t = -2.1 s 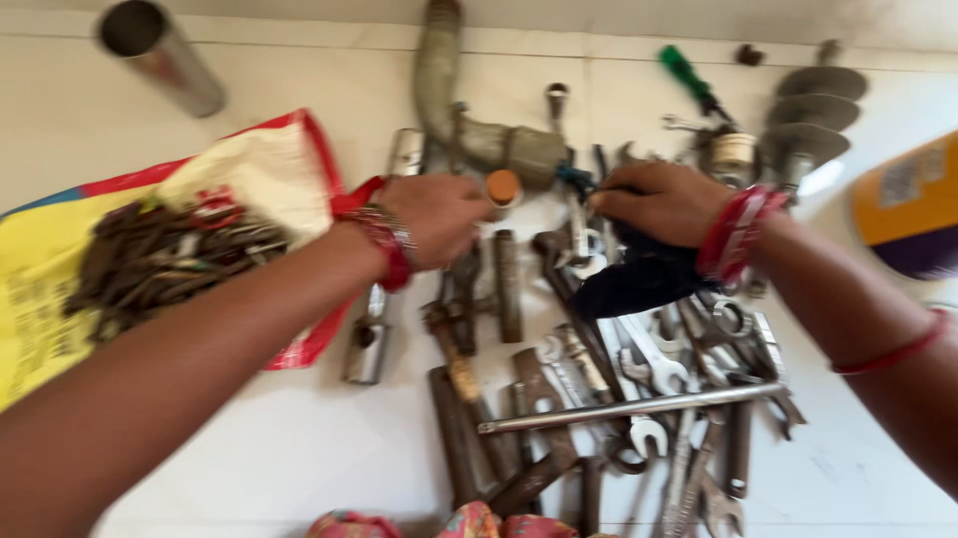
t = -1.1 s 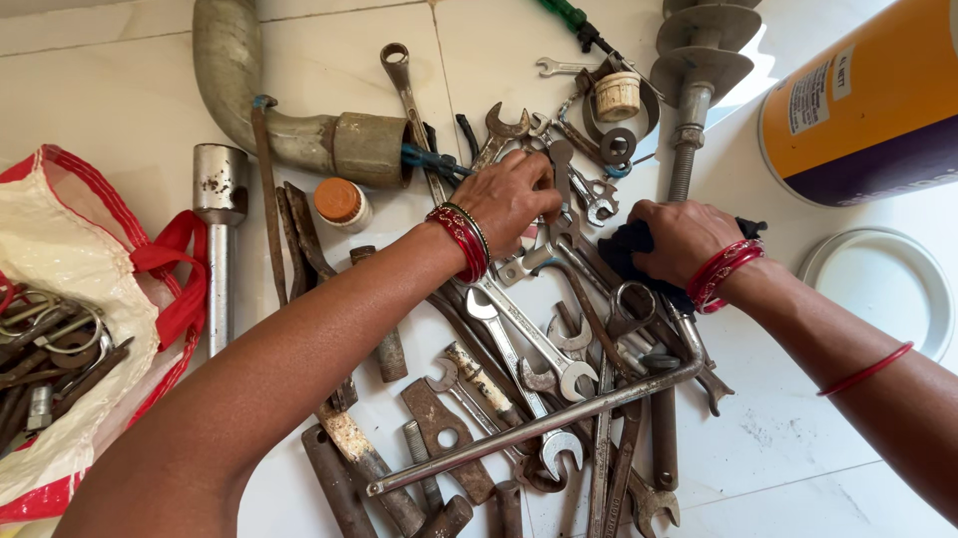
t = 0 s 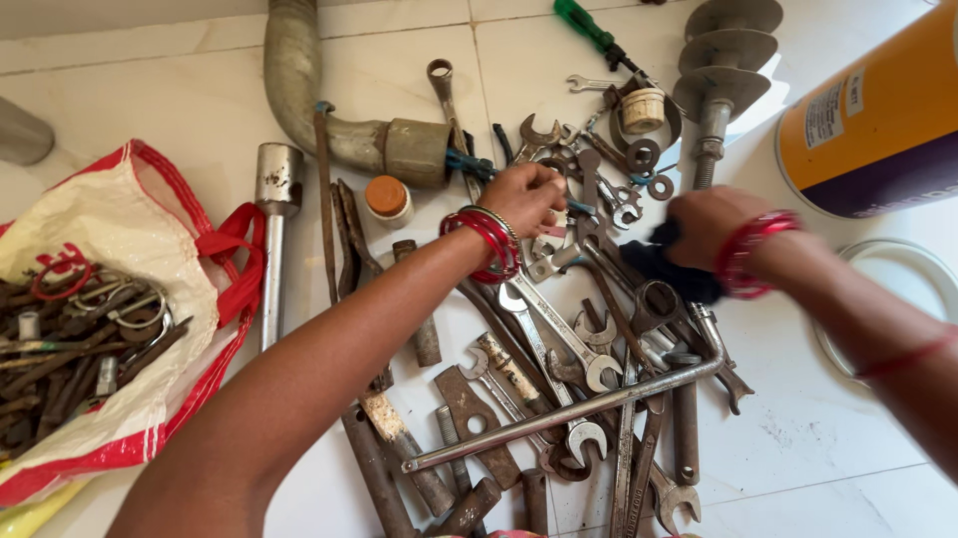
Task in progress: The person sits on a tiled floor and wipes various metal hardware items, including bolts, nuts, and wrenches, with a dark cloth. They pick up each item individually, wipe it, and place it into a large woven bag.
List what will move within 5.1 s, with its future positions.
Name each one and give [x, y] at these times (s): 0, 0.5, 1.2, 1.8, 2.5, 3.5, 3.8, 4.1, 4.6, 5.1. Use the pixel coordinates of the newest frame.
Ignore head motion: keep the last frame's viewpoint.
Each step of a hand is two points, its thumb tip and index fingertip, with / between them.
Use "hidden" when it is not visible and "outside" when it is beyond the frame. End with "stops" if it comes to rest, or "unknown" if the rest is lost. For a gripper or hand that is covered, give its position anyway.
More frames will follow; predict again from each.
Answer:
dark cloth: [669, 266] [701, 270] [767, 230] [764, 223] [498, 195] [456, 153] [454, 183] [460, 204] [475, 173] [506, 191]
small metal washer: [660, 187] [660, 187] hidden hidden hidden hidden hidden hidden [475, 195] hidden
left hand: [562, 181]/[561, 188] [545, 195]/[550, 194] [538, 137]/[560, 170] [523, 148]/[551, 183] [445, 122]/[528, 103] [388, 100]/[475, 70] [388, 114]/[474, 80] [392, 119]/[478, 91] [404, 131]/[482, 123] [382, 111]/[487, 116]
right hand: [674, 247]/[677, 230] [716, 238]/[725, 218] [643, 201]/[663, 170] [636, 188]/[656, 150] [488, 202]/[511, 162] [446, 145]/[454, 121] [439, 189]/[438, 162] [445, 206]/[442, 177] [462, 161]/[463, 142] [480, 212]/[489, 162]

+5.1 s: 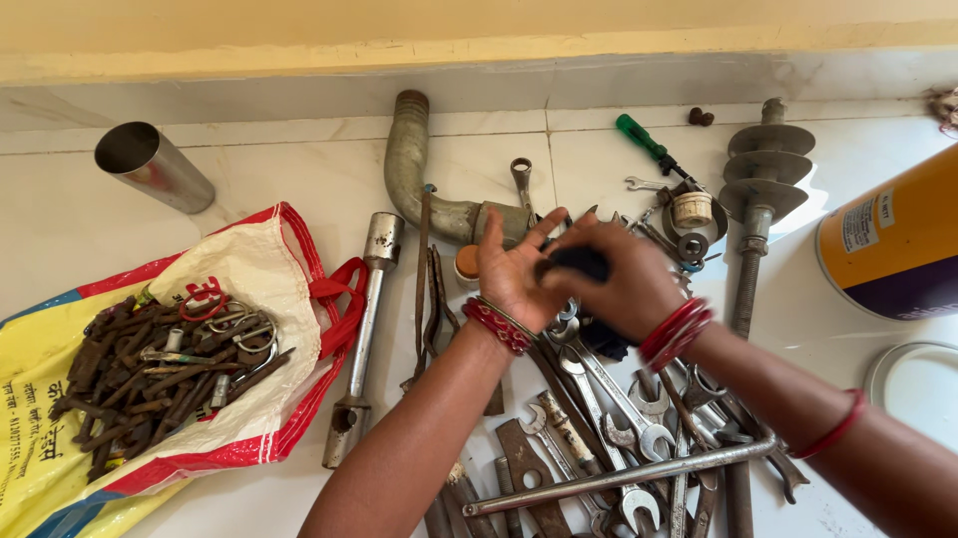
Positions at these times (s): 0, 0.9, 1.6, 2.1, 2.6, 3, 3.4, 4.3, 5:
dark cloth: [578, 269] [558, 271] [555, 270] [556, 259] [434, 319] [592, 353] [742, 379] [718, 361] [628, 202]
large dark metal washer: [693, 245] [693, 245] [693, 245] [693, 245] [693, 245] [693, 245] [693, 245] hidden [582, 203]
left hand: [484, 207]/[561, 214] [491, 210]/[562, 227] [456, 206]/[551, 218] [417, 199]/[471, 240] [254, 279]/[232, 291] [427, 289]/[391, 280] [600, 299]/[575, 289] [621, 278]/[617, 277] [569, 157]/[610, 173]
right hand: [557, 283]/[564, 247] [548, 271]/[551, 253] [541, 269]/[538, 253] [536, 256]/[532, 239] [427, 322]/[420, 304] [553, 307]/[555, 286] [723, 296]/[730, 297] [670, 266]/[695, 249] [596, 218]/[626, 189]

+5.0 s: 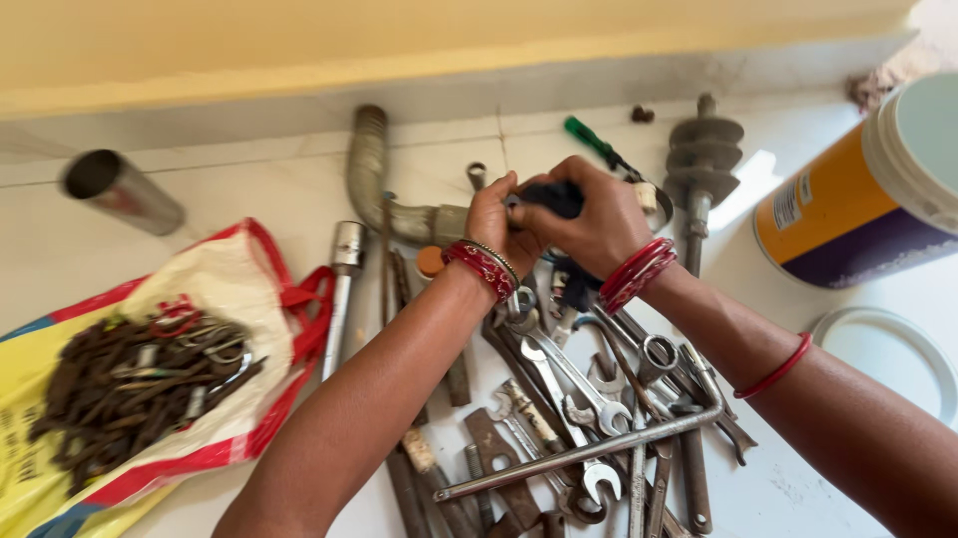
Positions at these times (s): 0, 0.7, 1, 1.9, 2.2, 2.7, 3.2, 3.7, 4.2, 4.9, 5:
dark cloth: [551, 202] [350, 196] [396, 358] [451, 343] [516, 333] [485, 141] [495, 154] [568, 231] [535, 193] [543, 230] [527, 173]
large dark metal washer: [513, 205] hidden hidden hidden hidden hidden hidden [528, 194] [524, 187] [519, 178] [513, 179]
left hand: [508, 164]/[546, 176] [327, 163]/[394, 136] [303, 128]/[375, 102] [354, 29]/[429, 38] [449, 88]/[483, 87] [443, 130]/[499, 129] [464, 150]/[505, 151] [513, 166]/[551, 166] [494, 166]/[521, 161] [484, 149]/[536, 154] [502, 144]/[551, 149]
right hand: [523, 217]/[550, 190] [351, 181]/[367, 165] [329, 178]/[354, 154] [404, 69]/[428, 48] [451, 163]/[446, 120] [474, 130]/[490, 126] [483, 150]/[494, 146] [572, 135]/[572, 146] [514, 194]/[536, 161] [561, 125]/[558, 125] [521, 169]/[522, 158]

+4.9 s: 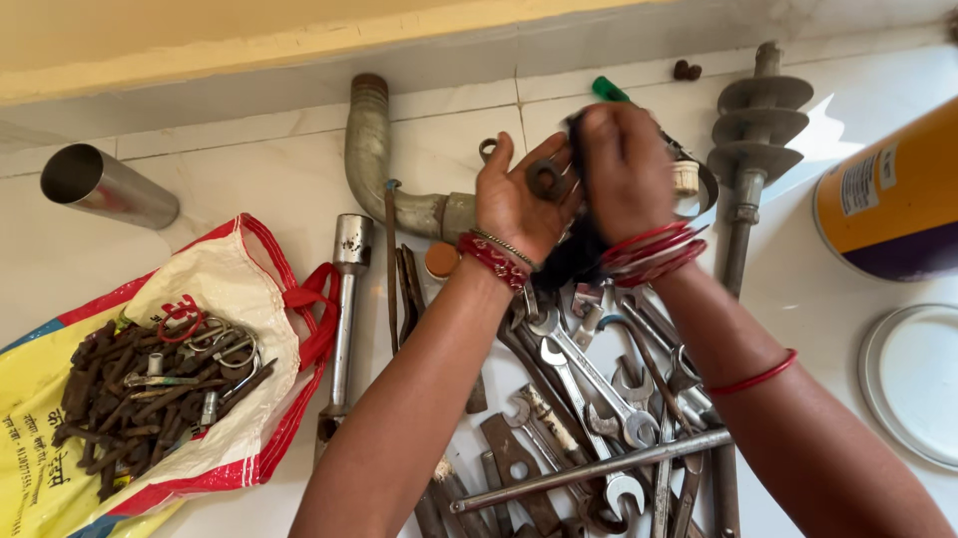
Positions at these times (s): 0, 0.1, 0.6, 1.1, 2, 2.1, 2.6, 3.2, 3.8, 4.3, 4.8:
dark cloth: [573, 239] [554, 172] [546, 166] [515, 152] [306, 278] [331, 266] [736, 268] [745, 285] [722, 293] [729, 292] [708, 220]
large dark metal washer: [545, 178] [537, 180] [500, 191] [463, 202] [261, 316] [241, 327] [149, 380] stops
white ceramic and metal fitting: [587, 299] [587, 299] [587, 299] [587, 299] [587, 299] [587, 299] [587, 299] [587, 299] [587, 299] [589, 263] [526, 217]
left hand: [502, 135]/[563, 137] [522, 130]/[581, 133] [515, 151]/[556, 144] [452, 158]/[484, 173] [134, 307]/[135, 314] [140, 298]/[137, 306] [466, 209]/[469, 205] [542, 225]/[539, 220] [563, 258]/[562, 249] [610, 281]/[578, 243] [521, 197]/[552, 201]
right hand: [597, 114]/[592, 111] [546, 168]/[547, 153] [538, 148]/[549, 145] [497, 129]/[507, 127] [284, 293]/[309, 277] [306, 286]/[330, 268] [642, 164]/[662, 148] [689, 230]/[702, 195] [662, 244]/[671, 213] [661, 240]/[669, 209] [674, 134]/[667, 139]

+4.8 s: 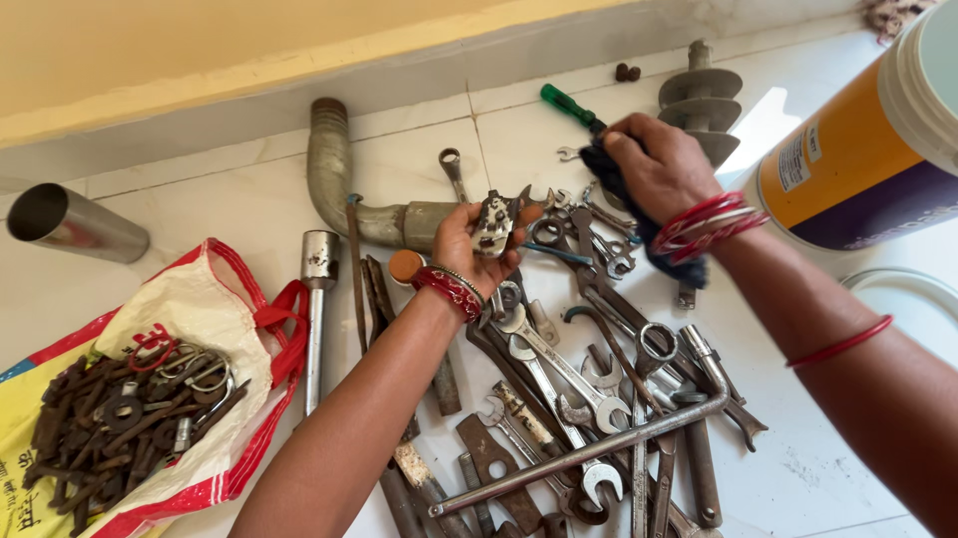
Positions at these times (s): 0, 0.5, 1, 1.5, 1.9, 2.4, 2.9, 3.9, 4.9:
dark cloth: [651, 217] [488, 178] [459, 170] [417, 178] [493, 251] [486, 223] [472, 290] [497, 261] [431, 168]
white ceramic and metal fitting: [493, 224] hidden hidden hidden [411, 194] [431, 162] [436, 164] [445, 169] hidden
left hand: [479, 205]/[508, 207] [467, 164]/[497, 161] [444, 123]/[466, 129] [406, 136]/[420, 140] [398, 157]/[415, 173] [408, 124]/[439, 140] [428, 118]/[472, 118] [427, 127]/[472, 120] [399, 125]/[468, 123]
right hand: [611, 138]/[609, 143] [478, 146]/[493, 139] [439, 159]/[451, 149] [411, 181]/[421, 164] [437, 152]/[464, 159] [448, 142]/[456, 133] [425, 156]/[431, 141] [445, 103]/[459, 95] [426, 160]/[434, 147]

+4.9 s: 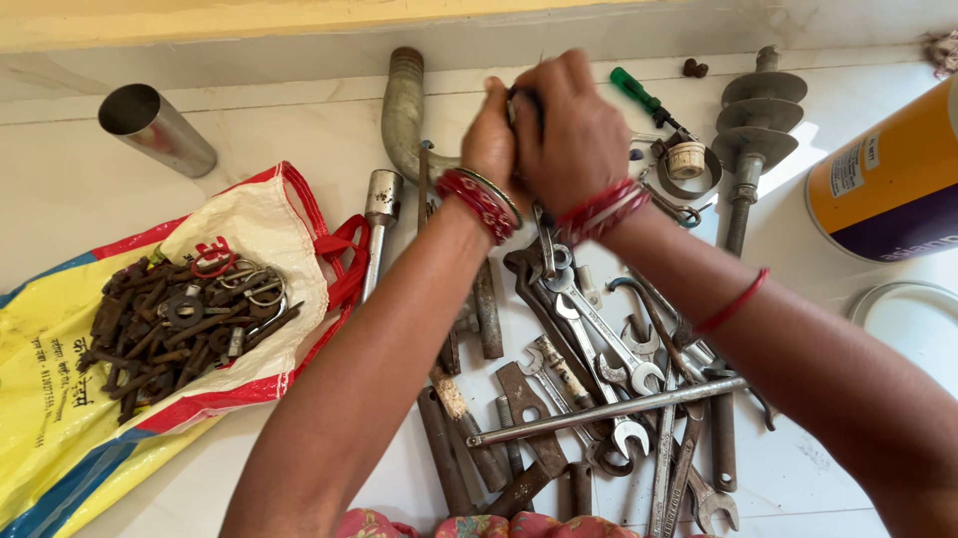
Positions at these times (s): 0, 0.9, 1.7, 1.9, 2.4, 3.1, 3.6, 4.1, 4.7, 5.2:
dark cloth: [525, 108] [544, 214] [359, 200] [490, 233] [741, 210] [721, 261] [713, 263] [705, 263] [641, 232] [633, 191]
metal pin with chain and blue ring: [669, 206] [669, 206] [669, 206] [669, 206] [669, 206] [669, 206] [669, 206] [651, 188] [565, 165] [541, 164]
left hand: [489, 75]/[550, 82] [467, 97]/[459, 132] [291, 240]/[266, 227] [371, 162]/[356, 152] [613, 160]/[605, 159] [625, 236]/[627, 209] [578, 181]/[580, 172] [572, 188]/[579, 173] [531, 107]/[579, 132] [531, 121]/[565, 128]
right hand: [523, 99]/[531, 89] [505, 102]/[512, 105] [344, 199]/[352, 194] [437, 147]/[442, 142] [739, 137]/[774, 84] [690, 200]/[707, 197] [677, 225]/[696, 203] [662, 215]/[682, 215] [604, 155]/[614, 136] [622, 85]/[619, 79]

